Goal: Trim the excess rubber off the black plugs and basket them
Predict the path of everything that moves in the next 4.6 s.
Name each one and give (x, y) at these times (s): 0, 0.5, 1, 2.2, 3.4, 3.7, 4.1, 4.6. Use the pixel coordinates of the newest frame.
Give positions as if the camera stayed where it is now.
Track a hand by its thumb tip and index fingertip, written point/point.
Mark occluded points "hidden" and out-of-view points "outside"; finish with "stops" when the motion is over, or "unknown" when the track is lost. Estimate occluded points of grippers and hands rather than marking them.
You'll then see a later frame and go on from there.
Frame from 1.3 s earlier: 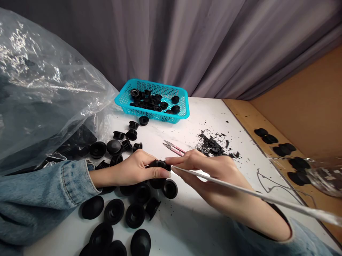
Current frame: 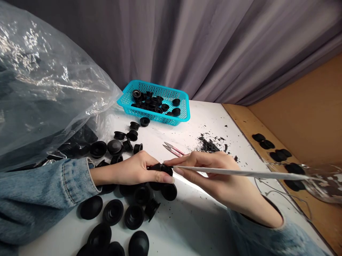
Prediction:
white-handled craft knife: (243, 173) (242, 178) (250, 191) (227, 154) (197, 148) (198, 148) (209, 146) (221, 204)
black ribbed rubber plug: (164, 171) (163, 170) (164, 169) (165, 159) (163, 155) (162, 155) (163, 152) (158, 148)
left hand: (172, 181)/(152, 181) (173, 180)/(154, 181) (173, 180)/(156, 182) (163, 171)/(169, 152) (160, 155)/(161, 149) (156, 152)/(158, 150) (160, 150)/(161, 147) (154, 141)/(163, 145)
right hand: (178, 169)/(182, 181) (177, 168)/(182, 181) (178, 167)/(171, 171) (182, 156)/(186, 163) (176, 153)/(179, 152) (174, 153)/(174, 154) (183, 145)/(180, 147) (172, 169)/(165, 178)

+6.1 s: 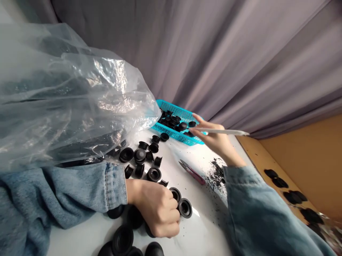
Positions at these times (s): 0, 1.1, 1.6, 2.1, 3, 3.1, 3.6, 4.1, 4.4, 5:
white-handled craft knife: (219, 132) (241, 206) (236, 194) (233, 193) (242, 201) (242, 200) (253, 213) (245, 202) (243, 200) (256, 212)
black ribbed rubber plug: hidden (191, 179) (193, 183) (194, 183) (195, 182) (196, 182) (195, 183) (196, 183) (195, 185) (191, 188)
left hand: (178, 221)/(164, 216) (187, 185)/(192, 177) (188, 187)/(195, 180) (188, 187)/(195, 178) (187, 187)/(202, 180) (190, 189)/(202, 179) (191, 188)/(198, 181) (189, 188)/(200, 182) (189, 187)/(198, 184) (185, 184)/(194, 186)
right hand: (193, 127)/(193, 132) (205, 191)/(207, 199) (211, 186)/(216, 195) (211, 186)/(217, 195) (212, 189)/(216, 199) (212, 188)/(215, 198) (210, 191)/(212, 201) (212, 188)/(214, 197) (212, 188)/(215, 197) (211, 191)/(217, 203)

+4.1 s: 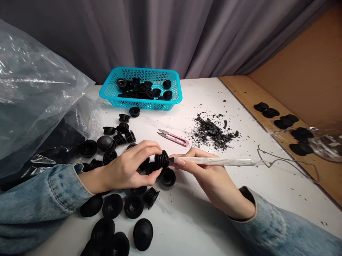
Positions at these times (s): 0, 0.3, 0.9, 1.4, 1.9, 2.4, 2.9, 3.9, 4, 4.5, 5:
white-handled craft knife: (213, 161) (211, 160) (223, 169) (223, 189) (199, 210) (223, 172) (224, 164) (215, 162) (215, 163) (185, 156) (217, 164)
pink thread snips: (173, 138) (173, 138) (173, 138) (173, 138) (173, 138) (173, 138) (173, 138) (173, 138) (173, 138) (171, 137) (184, 129)
black ribbed rubber plug: (161, 159) (161, 162) (158, 166) (154, 167) (154, 164) (156, 165) (148, 156) (152, 108) (146, 86) (157, 133) (160, 136)
left hand: (157, 167)/(164, 157) (156, 166)/(162, 160) (152, 164)/(159, 164) (152, 166)/(157, 166) (153, 165)/(157, 166) (151, 166)/(155, 161) (136, 158)/(148, 151) (149, 109)/(146, 101) (146, 89)/(145, 81) (157, 137)/(159, 127) (159, 144)/(162, 131)
right hand: (177, 159)/(182, 167) (178, 159)/(183, 167) (176, 164)/(184, 173) (173, 172)/(167, 174) (172, 175)/(161, 175) (179, 155)/(180, 161) (185, 145)/(185, 155) (181, 147)/(187, 160) (181, 146)/(185, 158) (175, 143)/(172, 137) (192, 136)/(182, 128)

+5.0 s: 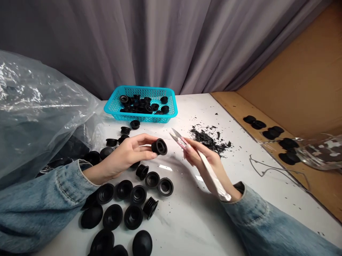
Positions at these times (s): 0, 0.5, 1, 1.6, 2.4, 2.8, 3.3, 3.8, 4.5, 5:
white-handled craft knife: (211, 173) (219, 180) (195, 176) (186, 172) (177, 199) (187, 193) (204, 182) (199, 164) (194, 166) (202, 160)
pink thread snips: (181, 141) (180, 152) (178, 154) (174, 155) (160, 153) stops
black ribbed rubber plug: (159, 147) (160, 153) (146, 103) hidden hidden hidden hidden hidden hidden hidden
black ribbed rubber plug: (152, 180) (152, 180) (152, 180) (152, 177) (151, 173) (147, 165) (148, 161) (149, 164) (146, 166) (148, 174)
left hand: (159, 155)/(161, 143) (158, 161)/(160, 147) (135, 106)/(143, 94) (166, 196)/(170, 192) (141, 181)/(150, 165) (143, 176)/(152, 159) (144, 172)/(147, 156) (144, 171)/(147, 157) (141, 165)/(143, 163) (145, 173)/(142, 172)
right hand: (188, 148)/(180, 140) (177, 160)/(174, 153) (175, 157)/(176, 156) (172, 161)/(175, 152) (156, 179)/(152, 176) (148, 166)/(155, 165) (148, 167)/(153, 161) (153, 161)/(164, 161) (152, 158)/(161, 160) (154, 158)/(152, 153)

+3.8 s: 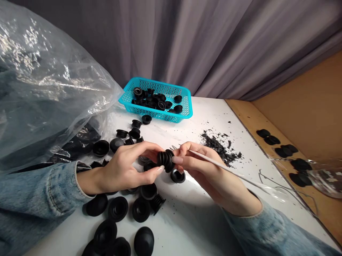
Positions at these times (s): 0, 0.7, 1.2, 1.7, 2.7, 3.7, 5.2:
white-handled craft knife: (227, 170) (217, 170) (234, 166) (226, 159) (221, 170) (214, 198) (229, 182)
black ribbed rubber plug: (166, 160) (161, 162) (160, 170) (161, 173) (159, 174) (159, 173) (160, 171)
left hand: (158, 167)/(164, 153) (156, 160)/(158, 158) (158, 169)/(155, 167) (158, 173)/(155, 170) (158, 174)/(155, 172) (159, 169)/(155, 170) (157, 167)/(151, 170)
right hand: (173, 158)/(184, 160) (170, 155)/(178, 158) (175, 156)/(170, 150) (172, 158)/(178, 160) (167, 168)/(177, 180) (170, 165)/(168, 174) (170, 168)/(174, 178)

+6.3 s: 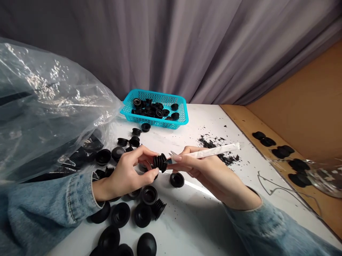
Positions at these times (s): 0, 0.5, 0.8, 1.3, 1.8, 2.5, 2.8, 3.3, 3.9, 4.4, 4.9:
white-handled craft knife: (204, 154) (206, 155) (220, 194) (206, 154) (206, 154) (194, 155) (209, 163) (218, 174) (219, 174) (212, 174) (207, 206)
black ribbed rubber plug: (160, 163) (161, 157) (157, 150) (160, 158) (160, 161) (157, 167) (156, 168) (154, 170) (155, 172) (155, 173) (154, 170)
left hand: (156, 170)/(157, 158) (158, 165)/(160, 151) (159, 153)/(160, 147) (158, 167)/(163, 152) (157, 166)/(161, 158) (152, 163)/(155, 164) (153, 164)/(156, 165) (152, 166)/(154, 167) (154, 169)/(155, 170) (154, 169)/(154, 171) (151, 167)/(153, 168)
right hand: (172, 156)/(184, 163) (171, 156)/(180, 165) (171, 165)/(171, 173) (173, 153)/(186, 165) (173, 153)/(188, 166) (170, 158)/(178, 164) (168, 161)/(179, 172) (167, 167)/(180, 181) (165, 169)/(181, 183) (164, 170)/(176, 183) (166, 171)/(166, 183)

